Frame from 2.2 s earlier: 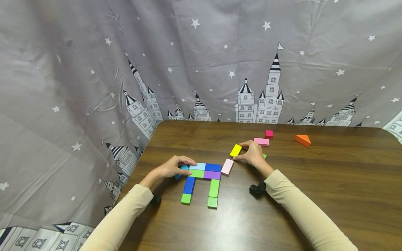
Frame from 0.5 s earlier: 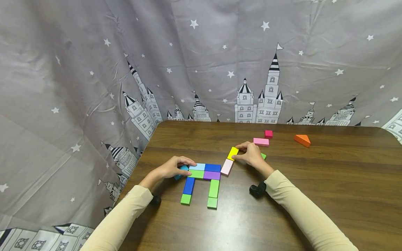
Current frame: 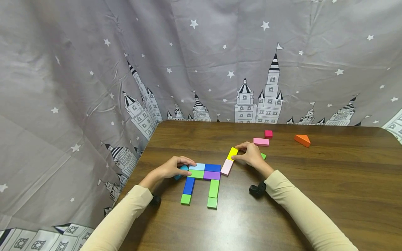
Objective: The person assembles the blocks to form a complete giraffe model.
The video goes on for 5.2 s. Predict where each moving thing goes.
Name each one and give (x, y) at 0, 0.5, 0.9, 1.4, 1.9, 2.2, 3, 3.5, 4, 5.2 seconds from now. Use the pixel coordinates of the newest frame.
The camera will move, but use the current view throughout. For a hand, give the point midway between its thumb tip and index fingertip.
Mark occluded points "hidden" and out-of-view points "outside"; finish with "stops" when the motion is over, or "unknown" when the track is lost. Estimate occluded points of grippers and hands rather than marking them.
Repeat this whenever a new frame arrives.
green rectangular block: (263, 156) (263, 156) (263, 156) (263, 156) (259, 160) (258, 159) (254, 145) (244, 139) (240, 140) (238, 142)
right hand: (226, 152) (230, 148) (243, 147) (249, 154) (250, 159) (250, 160) (245, 146) (236, 139) (232, 139) (232, 139)

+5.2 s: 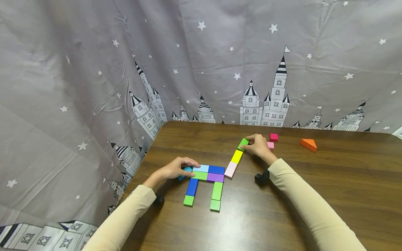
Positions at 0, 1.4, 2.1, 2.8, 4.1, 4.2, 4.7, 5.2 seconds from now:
right hand: (236, 142) (235, 143) (249, 136) (257, 142) stops

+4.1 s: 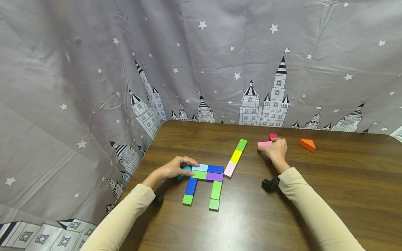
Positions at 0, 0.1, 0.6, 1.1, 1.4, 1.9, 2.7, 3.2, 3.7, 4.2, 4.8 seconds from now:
pink rectangular block: (265, 144) (265, 144) (265, 144) (265, 144) (264, 141) (257, 136) (252, 135) (251, 135) (249, 134) stops
right hand: (257, 144) (257, 144) (258, 145) (258, 145) (256, 142) (250, 137) (246, 136) (245, 135) (245, 135) (243, 134) (242, 134)

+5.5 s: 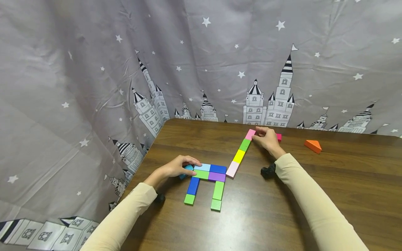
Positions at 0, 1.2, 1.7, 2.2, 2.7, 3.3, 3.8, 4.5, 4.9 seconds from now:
small red square block: (279, 137) (277, 137) (277, 137) (273, 134) (265, 131) (261, 130) (260, 129) (258, 128) (255, 128)
right hand: (247, 132) (268, 137) (268, 137) (265, 134) (257, 131) (253, 131) (254, 128) (252, 128) (250, 127)

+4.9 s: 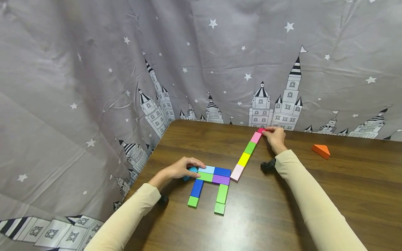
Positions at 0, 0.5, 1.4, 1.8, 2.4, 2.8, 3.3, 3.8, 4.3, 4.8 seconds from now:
right hand: (256, 130) (256, 129) (255, 129) (256, 128) (272, 126) (295, 130) (311, 140) (313, 145) stops

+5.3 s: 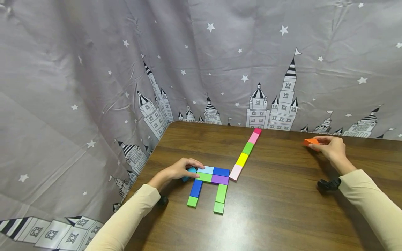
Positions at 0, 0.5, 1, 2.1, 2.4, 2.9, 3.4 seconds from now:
orange triangular block: (312, 142) (302, 139) (291, 136) (271, 134) (268, 133) stops
right hand: (304, 141) (294, 138) (284, 136) (264, 133) (261, 133) stops

